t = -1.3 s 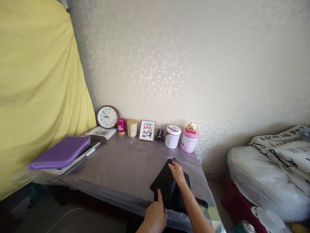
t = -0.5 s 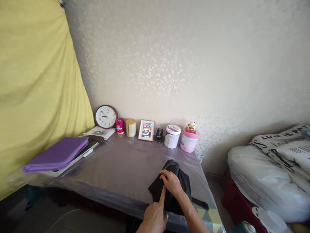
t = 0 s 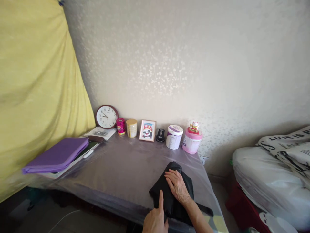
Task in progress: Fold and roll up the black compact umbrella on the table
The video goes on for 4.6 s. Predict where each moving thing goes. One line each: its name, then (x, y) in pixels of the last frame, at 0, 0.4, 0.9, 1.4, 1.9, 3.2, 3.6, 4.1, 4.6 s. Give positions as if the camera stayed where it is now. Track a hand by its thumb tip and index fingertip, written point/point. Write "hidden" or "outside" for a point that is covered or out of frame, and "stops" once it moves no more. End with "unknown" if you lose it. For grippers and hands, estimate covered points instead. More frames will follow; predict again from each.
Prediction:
left hand: (163, 222)/(160, 191) (164, 219)/(159, 193) (165, 215)/(158, 193) (163, 213)/(158, 192) (163, 214)/(156, 192) (162, 217)/(162, 190) (163, 217)/(160, 192) (164, 216)/(157, 191) (163, 213)/(156, 192)
right hand: (168, 179)/(164, 177) (177, 163)/(174, 163) (196, 190)/(193, 190) (192, 182)/(190, 187) (188, 174)/(186, 174) (166, 175)/(163, 172) (167, 179)/(162, 178) (184, 168)/(182, 167) (191, 186)/(188, 188)

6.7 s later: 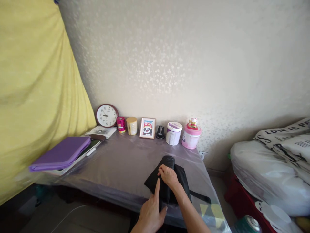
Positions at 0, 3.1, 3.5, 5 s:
black compact umbrella: (167, 181) (173, 183) stops
left hand: (163, 207)/(157, 183) (168, 206)/(162, 189) unknown
right hand: (161, 169)/(158, 171) (189, 176)/(188, 179) (178, 168)/(177, 169) (166, 170)/(162, 172)

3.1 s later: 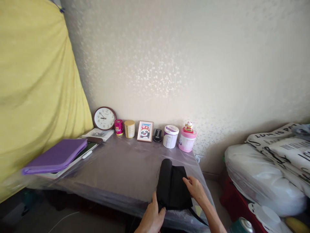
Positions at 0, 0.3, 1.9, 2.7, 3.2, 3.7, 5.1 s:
right hand: (184, 178)/(184, 180) (174, 170)/(173, 171) (162, 172)/(159, 174) (189, 179)/(186, 183) (179, 176)/(177, 175) (162, 172)/(161, 170) (162, 167)/(159, 168)

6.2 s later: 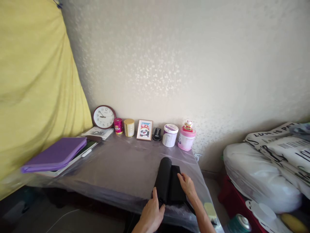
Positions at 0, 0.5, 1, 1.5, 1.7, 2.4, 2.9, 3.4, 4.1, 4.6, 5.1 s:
black compact umbrella: (167, 183) (166, 182) (164, 181) (165, 182) (164, 182) (164, 182) (164, 182) (164, 180) (161, 180) stops
left hand: (162, 205)/(155, 188) (161, 205)/(154, 188) (162, 204)/(154, 187) (162, 204)/(151, 182) (164, 211)/(157, 184) (161, 207)/(153, 184) (160, 204)/(153, 185) (162, 204)/(152, 185) (159, 204)/(152, 184) stops
right hand: (179, 174)/(178, 177) (168, 166)/(168, 167) (163, 166)/(163, 166) (160, 170)/(157, 172) (160, 170)/(157, 171) (161, 160)/(158, 160) (182, 172)/(179, 174) (174, 176)/(173, 177) (160, 169)/(161, 168) (158, 168)/(157, 169) (157, 169)/(156, 174)

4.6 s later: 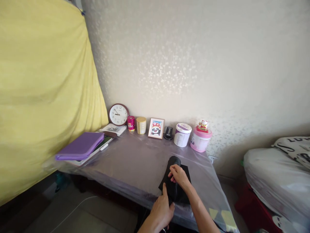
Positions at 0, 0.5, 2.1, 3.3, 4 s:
right hand: (170, 168)/(169, 169) (169, 169)/(168, 174) (194, 167)/(190, 168) (176, 169)/(176, 166) (170, 174)/(168, 172)

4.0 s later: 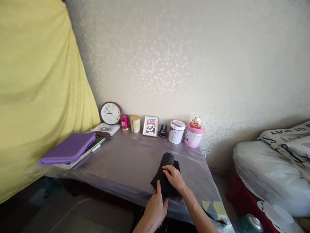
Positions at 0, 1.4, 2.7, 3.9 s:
right hand: (165, 170)/(162, 169) (163, 159)/(160, 161) (173, 166)/(170, 165) (167, 162)/(173, 162)

